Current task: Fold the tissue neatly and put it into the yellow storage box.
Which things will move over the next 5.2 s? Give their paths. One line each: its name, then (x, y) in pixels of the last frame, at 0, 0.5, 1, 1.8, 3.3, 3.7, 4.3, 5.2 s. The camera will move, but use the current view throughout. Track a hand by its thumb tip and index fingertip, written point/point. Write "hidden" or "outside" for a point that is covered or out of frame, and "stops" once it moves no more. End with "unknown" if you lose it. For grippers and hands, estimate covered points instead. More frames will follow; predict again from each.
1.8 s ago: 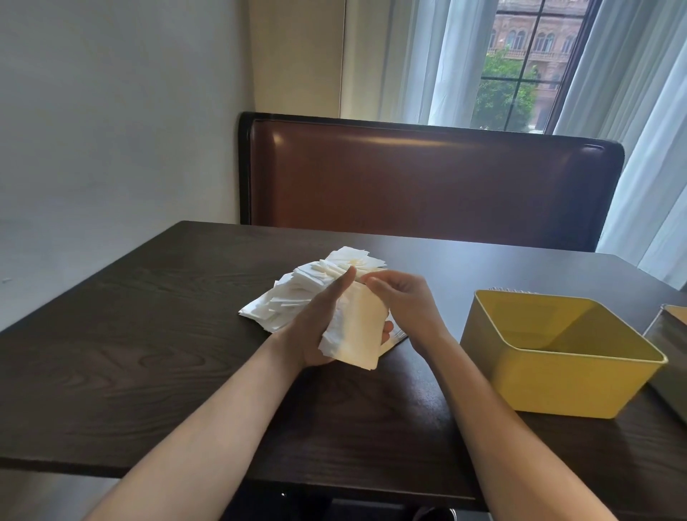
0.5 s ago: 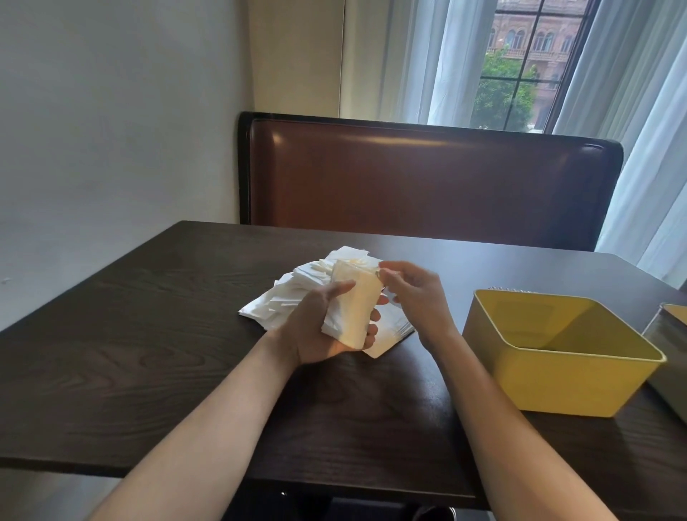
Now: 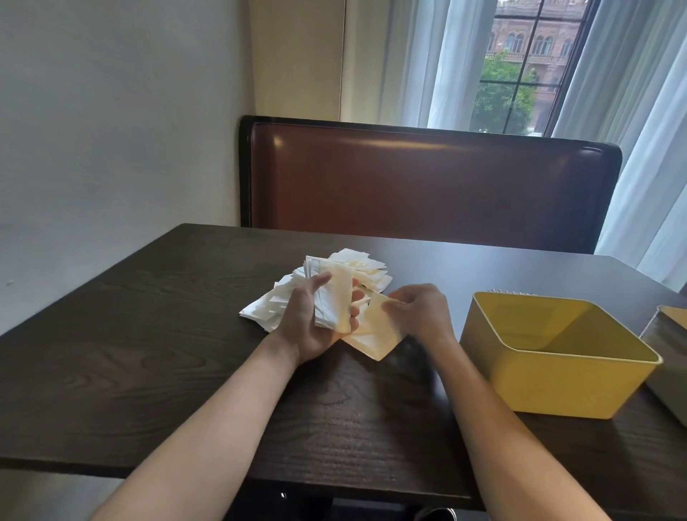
stack of folded white tissues: (331, 294) (332, 293) (324, 288) (349, 317) (328, 287) (360, 310) (334, 293) (350, 310)
white tissue: (376, 327) (388, 295) (386, 287) (377, 303) hidden hidden hidden hidden
white tissue: hidden hidden (384, 345) (384, 345) (390, 291) (365, 308) hidden hidden
white tissue: hidden hidden hidden hidden (392, 326) (392, 326) (387, 316) (373, 299)
left hand: (339, 275)/(363, 286) (338, 266)/(360, 284) (327, 258)/(350, 273) (351, 267)/(389, 289) (332, 256)/(355, 272) (355, 268)/(393, 302) (341, 276)/(361, 282) (363, 299)/(380, 296)
right hand: (388, 300)/(386, 298) (402, 260)/(398, 255) (403, 257)/(396, 258) (382, 266)/(369, 261) (402, 256)/(395, 252) (378, 273)/(373, 269) (387, 305)/(400, 307) (382, 276)/(381, 264)

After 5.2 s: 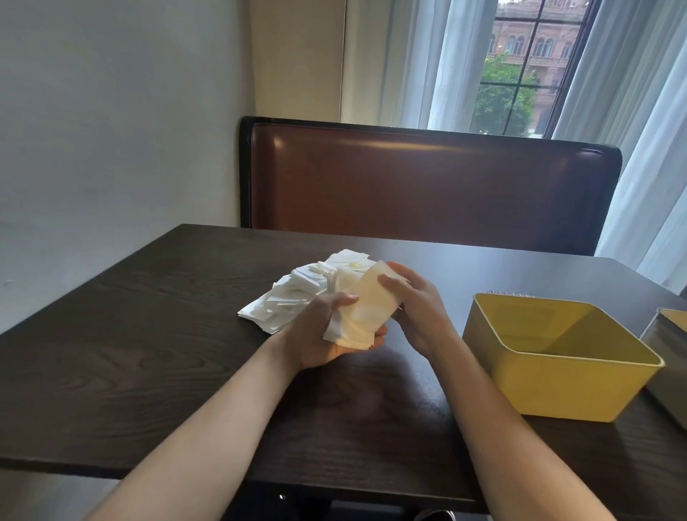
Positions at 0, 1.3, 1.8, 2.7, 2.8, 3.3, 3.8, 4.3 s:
stack of folded white tissues: (349, 312) (305, 283) (314, 288) (343, 299) stops
white tissue: hidden (361, 286) (364, 298) (347, 295) (345, 296) (354, 283) (347, 293) (355, 268)
left hand: (362, 300)/(379, 297) (308, 273)/(326, 278) (317, 281)/(335, 285) (323, 261)/(360, 272) (324, 261)/(364, 274) (328, 261)/(362, 272) (336, 270)/(362, 268) (320, 255)/(363, 270)
right hand: (380, 277)/(380, 265) (378, 279)/(365, 290) (398, 269)/(377, 279) (379, 265)/(357, 272) (374, 267)/(353, 272) (380, 266)/(361, 270) (377, 266)/(362, 269) (396, 253)/(378, 260)

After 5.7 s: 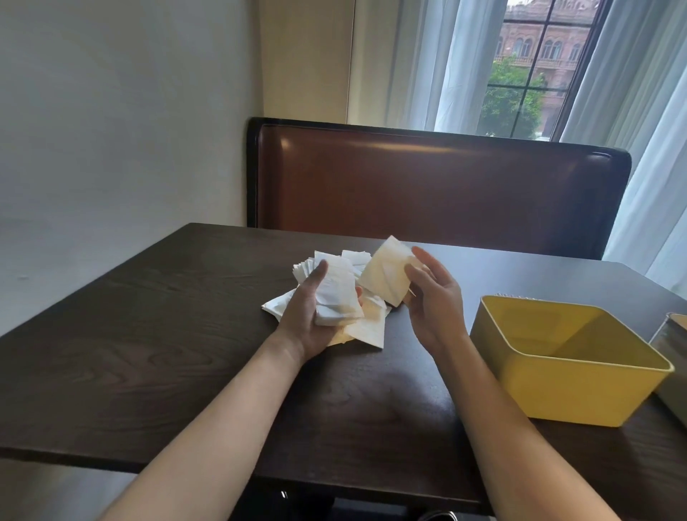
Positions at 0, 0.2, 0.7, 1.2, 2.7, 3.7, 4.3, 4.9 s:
stack of folded white tissues: (335, 290) (341, 291) (335, 284) (324, 290) (355, 301) (340, 287) (351, 293) (347, 284)
white tissue: (389, 271) (387, 272) (337, 272) hidden hidden hidden hidden hidden
white tissue: (367, 324) (367, 324) (367, 324) (371, 313) (368, 304) (352, 285) hidden hidden
white tissue: hidden hidden hidden hidden (395, 336) (398, 323) (395, 274) (357, 286)
left hand: (331, 262)/(354, 274) (327, 253)/(361, 267) (334, 269)/(355, 272) (320, 278)/(341, 284) (356, 276)/(374, 280) (339, 278)/(349, 277) (347, 276)/(355, 278) (340, 268)/(355, 267)
right hand: (408, 265)/(409, 250) (396, 264)/(389, 253) (405, 271)/(390, 276) (374, 306)/(383, 287) (375, 286)/(381, 266) (396, 310)/(413, 305) (394, 270)/(403, 252) (369, 279)/(375, 264)

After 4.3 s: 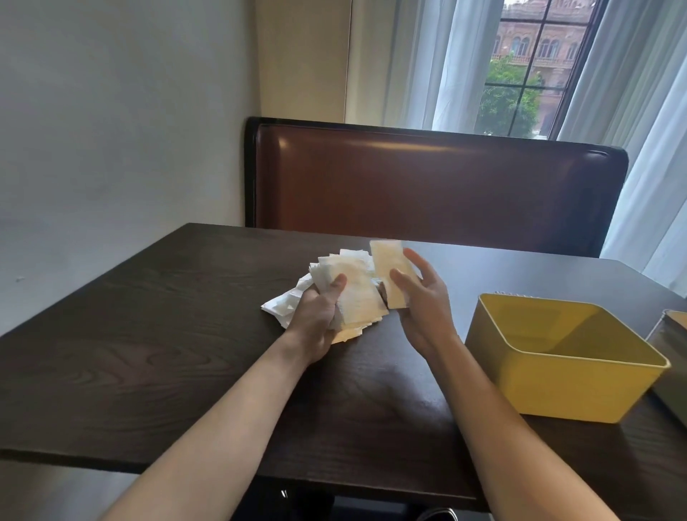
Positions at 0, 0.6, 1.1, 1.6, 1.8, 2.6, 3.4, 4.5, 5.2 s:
stack of folded white tissues: (350, 292) (345, 284) (374, 275) (392, 314) (386, 320) (397, 327) (392, 314) (404, 322) (402, 329)
white tissue: (393, 273) (356, 285) hidden hidden hidden hidden hidden hidden hidden
left hand: (345, 275)/(353, 278) (338, 267)/(353, 266) (369, 286)/(358, 275) (379, 323)/(375, 287) (385, 300)/(379, 282) (377, 290)/(377, 284) (364, 278)/(373, 285) (377, 289)/(381, 288) (377, 288)/(392, 292)
right hand: (392, 269)/(401, 251) (367, 278)/(374, 263) (388, 278)/(388, 270) (410, 285)/(420, 282) (410, 292)/(417, 286) (424, 290)/(407, 297) (402, 294)/(402, 295) (437, 291)/(423, 295) (430, 288)/(411, 295)

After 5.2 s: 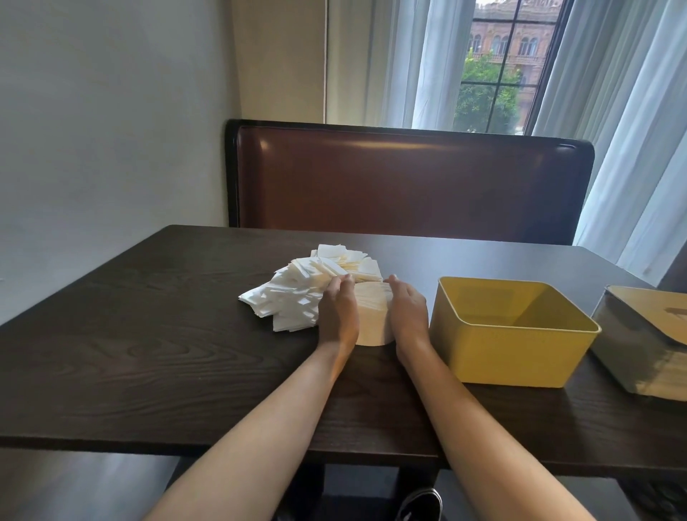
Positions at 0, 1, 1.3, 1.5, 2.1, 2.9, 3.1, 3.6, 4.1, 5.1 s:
stack of folded white tissues: (371, 314) (396, 277) (457, 251) (482, 259) (508, 261) (491, 296) (479, 301) (464, 314) stops
left hand: (347, 277)/(361, 280) (346, 215)/(379, 252) (449, 243)/(438, 231) (464, 272)/(468, 248) (501, 276)/(495, 241) (447, 239)/(447, 246) (437, 244)/(438, 252) (433, 250)/(437, 259) (428, 252)/(437, 263) (297, 211)/(323, 219)
right hand: (396, 275)/(379, 282) (405, 240)/(407, 255) (465, 208)/(474, 215) (483, 210)/(484, 221) (499, 231)/(494, 243) (481, 287)/(486, 294) (472, 299)/(475, 302) (453, 307)/(460, 310) (463, 286)/(468, 313) (367, 221)/(353, 231)

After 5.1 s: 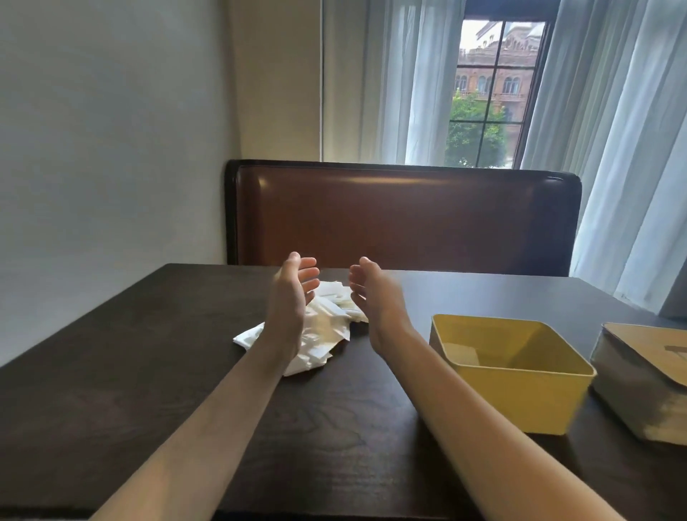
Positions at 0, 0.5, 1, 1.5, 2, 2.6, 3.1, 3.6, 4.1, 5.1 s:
white tissue: hidden (301, 307) (301, 307) (296, 316) (311, 301) (304, 296) (274, 296) (268, 306) (283, 298) (261, 301)
white tissue: hidden hidden hidden hidden hidden (330, 372) (330, 372) (331, 377) (312, 323) (282, 306)
left hand: (291, 255)/(317, 262) (282, 266)/(305, 275) (280, 283)/(292, 297) (295, 302)/(301, 307) (299, 279)/(317, 290) (324, 299)/(320, 306) (288, 291)/(310, 289) (274, 281)/(303, 290) (293, 277)/(332, 300) (284, 285)/(301, 299)
right hand: (360, 263)/(346, 274) (330, 295)/(328, 316) (320, 310)/(325, 329) (311, 316)/(308, 316) (333, 288)/(321, 296) (333, 288)/(330, 281) (322, 315)/(320, 319) (314, 361)/(313, 354) (332, 302)/(330, 302) (358, 313)/(352, 334)

